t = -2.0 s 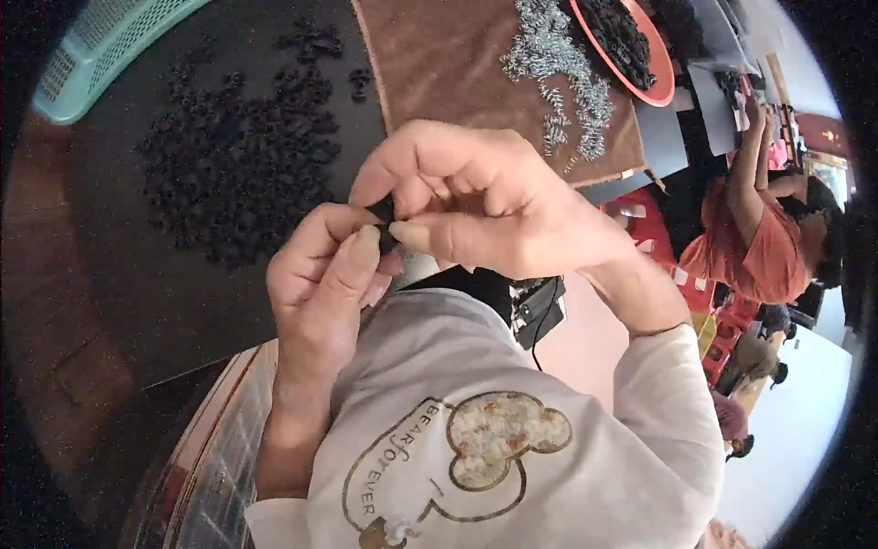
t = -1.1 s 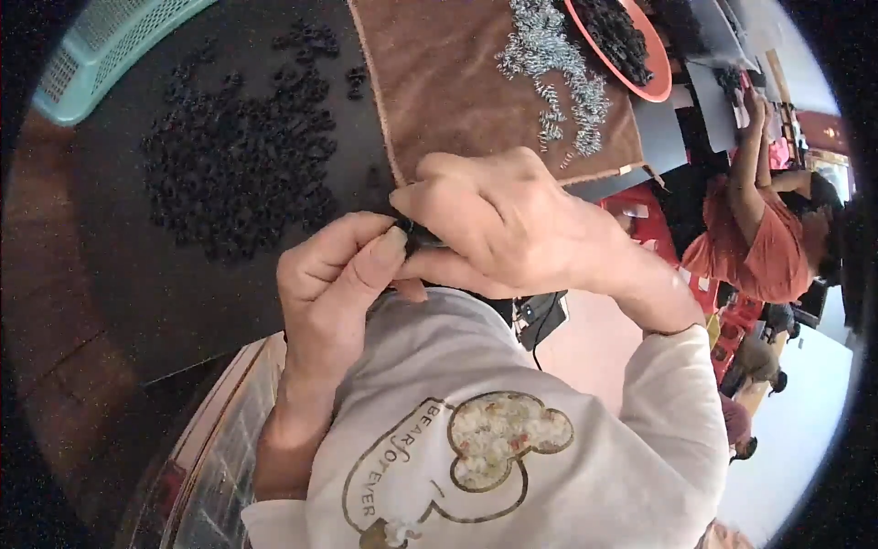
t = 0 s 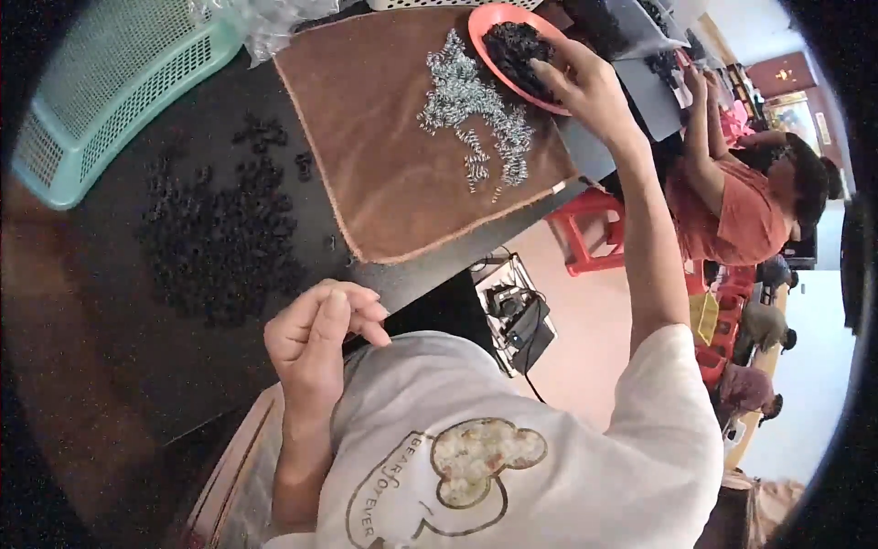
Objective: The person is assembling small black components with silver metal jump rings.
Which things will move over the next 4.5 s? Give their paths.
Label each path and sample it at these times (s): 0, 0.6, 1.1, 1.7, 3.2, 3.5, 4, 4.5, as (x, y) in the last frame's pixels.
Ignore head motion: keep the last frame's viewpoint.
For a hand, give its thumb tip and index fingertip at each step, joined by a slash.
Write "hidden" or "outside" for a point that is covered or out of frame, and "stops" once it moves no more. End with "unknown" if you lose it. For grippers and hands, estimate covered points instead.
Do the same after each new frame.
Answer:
black round plastic housing: hidden hidden hidden hidden (294, 320) (296, 344) (312, 338) (308, 337)
left hand: (332, 295)/(367, 299) (348, 296)/(377, 305) (343, 297)/(374, 310) (340, 299)/(369, 313) (263, 312)/(309, 287) (260, 339)/(301, 331) (281, 336)/(319, 343) (276, 333)/(314, 339)
right hand: (537, 69)/(545, 41) (312, 139)/(301, 110) (170, 159)/(132, 171) (231, 165)/(200, 170) (326, 340)/(309, 310) (361, 324)/(358, 286) (428, 145)/(417, 129) (408, 184)/(395, 159)

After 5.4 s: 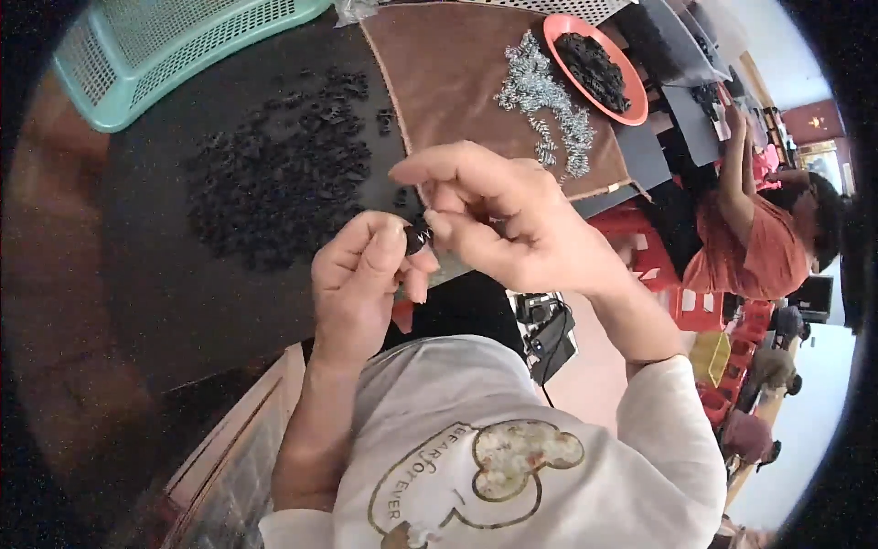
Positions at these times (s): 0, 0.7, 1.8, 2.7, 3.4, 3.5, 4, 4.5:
black round plastic housing: (414, 239) (411, 246) (410, 236) (408, 236) (391, 234) stops
left hand: (379, 223)/(412, 236) (381, 230)/(410, 247) (392, 239)/(416, 244) (390, 239)/(414, 242) (372, 235)/(400, 234) stops
right hand: (447, 224)/(411, 184) (443, 231)/(404, 175) (383, 163)/(391, 152) (395, 160)/(391, 145) (466, 155)/(462, 138) (463, 161)/(461, 145) (468, 163)/(463, 150) (451, 188)/(456, 168)

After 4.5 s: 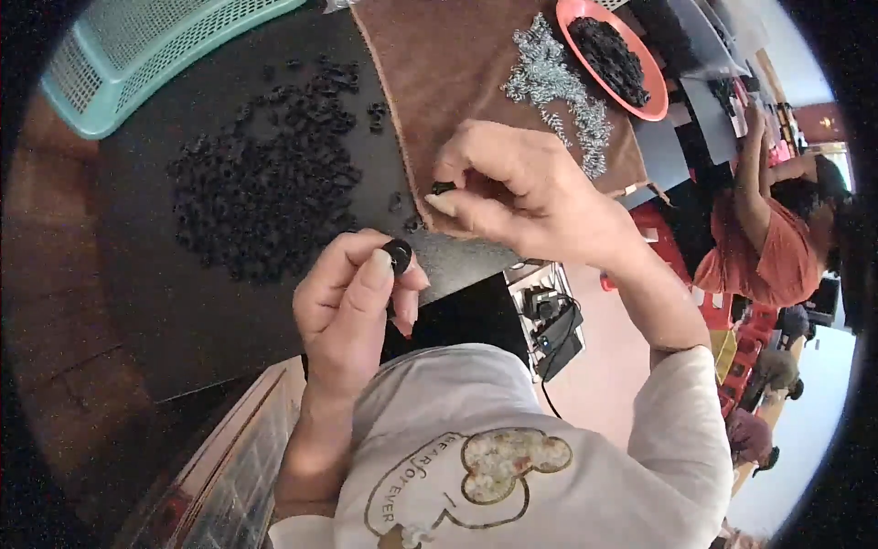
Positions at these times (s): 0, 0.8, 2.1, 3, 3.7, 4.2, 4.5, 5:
black round plastic housing: (397, 255) (395, 258) (412, 281) (412, 269) (450, 277) (442, 292) (487, 288) hidden
small black plastic insert: (442, 188) (412, 237) (413, 267) (423, 249) (457, 268) hidden hidden hidden
left hand: (373, 261)/(402, 251) (366, 259)/(399, 251) (388, 275)/(415, 274) (397, 280)/(417, 274) (433, 283)/(451, 284) (444, 303)/(451, 292) (478, 308)/(487, 296) (404, 290)/(422, 301)
right hand: (458, 199)/(464, 176) (437, 243)/(437, 239) (436, 267)/(434, 262) (443, 257)/(447, 251) (467, 308)/(486, 261) (469, 314)/(482, 289) (489, 314)/(510, 274) (633, 79)/(639, 61)

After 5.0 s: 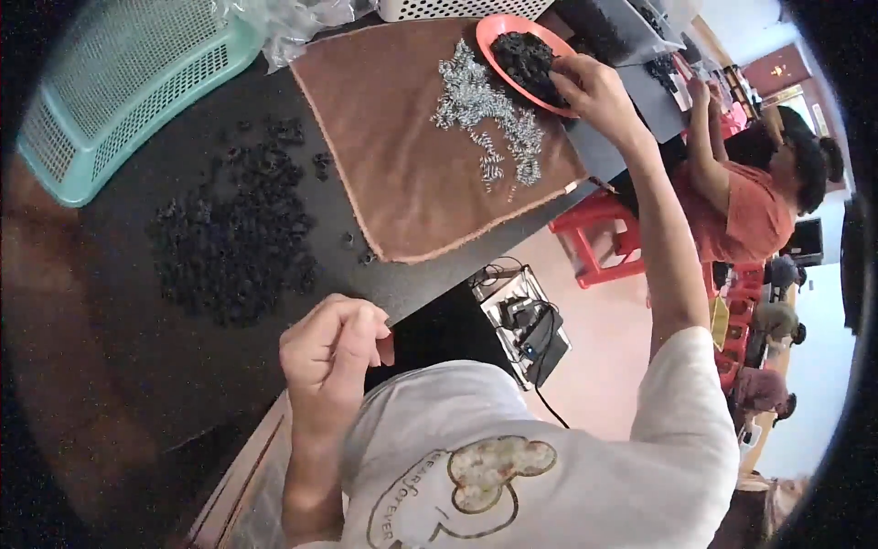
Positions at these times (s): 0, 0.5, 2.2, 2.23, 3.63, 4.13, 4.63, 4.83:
left hand: (359, 311)/(380, 320) (371, 318)/(378, 327) (318, 305)/(348, 290) (321, 307)/(349, 291) (316, 325)/(347, 311) stops
right hand: (555, 79)/(559, 60) (312, 128)/(290, 109) (375, 310)/(348, 254) (374, 308)/(347, 255) (501, 159)/(481, 140) (482, 167)/(469, 153) (457, 157)/(449, 139) (447, 147)/(440, 132)

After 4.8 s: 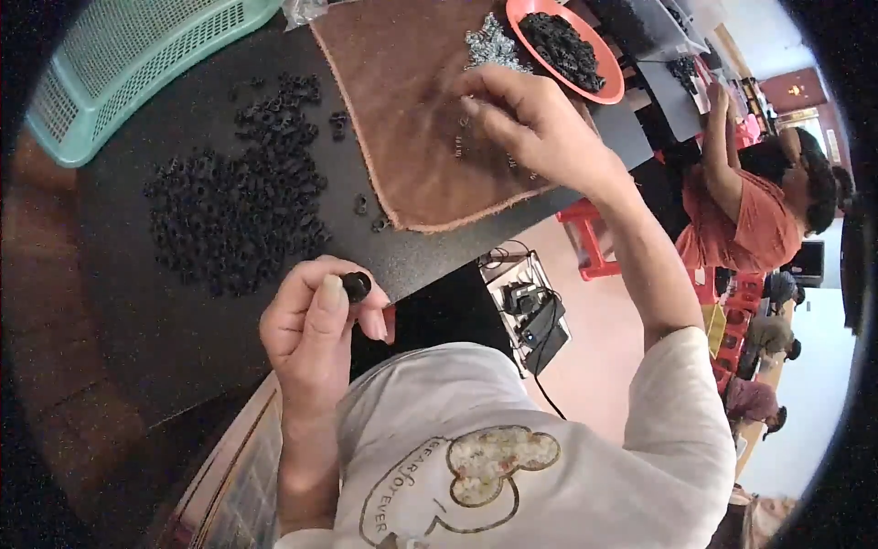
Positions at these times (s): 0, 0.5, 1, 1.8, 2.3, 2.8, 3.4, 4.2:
black round plastic housing: (355, 285) (346, 279) (336, 285) (315, 272) (321, 275) (345, 286) (341, 276) (339, 273)
small silver spring: (464, 121) (392, 231) (364, 247) (321, 273) hidden hidden hidden hidden
left hand: (324, 286)/(359, 277) (315, 278)/(350, 269) (305, 274)/(339, 263) (281, 264)/(327, 261) (285, 265)/(325, 263) (314, 284)/(344, 276) (310, 272)/(346, 269) (308, 271)/(343, 271)
right hand: (476, 113)/(469, 98) (406, 197)/(386, 180) (332, 271)/(310, 235) (334, 289)/(330, 263) (340, 301)/(331, 273) (355, 151)/(352, 125) (354, 147)/(347, 135) (362, 137)/(347, 124)

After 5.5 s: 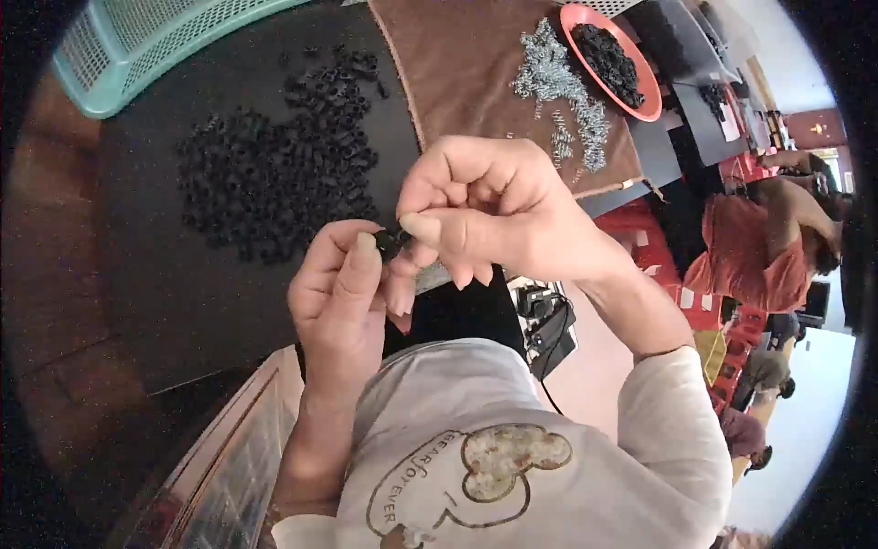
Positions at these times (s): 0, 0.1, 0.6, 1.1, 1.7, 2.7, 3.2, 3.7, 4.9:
black round plastic housing: (386, 246) (388, 245) (400, 256) (411, 260) (414, 257) (435, 271) (604, 79) hidden hidden
small black plastic insert: (402, 235) (403, 236) (412, 247) (426, 245) hidden hidden hidden hidden hidden
left hand: (354, 241)/(382, 230) (358, 241)/(385, 230) (377, 248)/(396, 236) (388, 254)/(398, 247) (395, 251)/(411, 249) (421, 257)/(432, 259) (427, 267)/(441, 260) (437, 277)/(450, 279) (443, 286)/(450, 294)
right hand: (416, 229)/(414, 228) (416, 230)/(416, 230) (424, 243)/(425, 238) (434, 250)/(440, 248) (432, 242)/(434, 241) (445, 279)/(466, 255) (578, 120)/(596, 85) (612, 68)/(608, 57) (274, 139)/(259, 131)

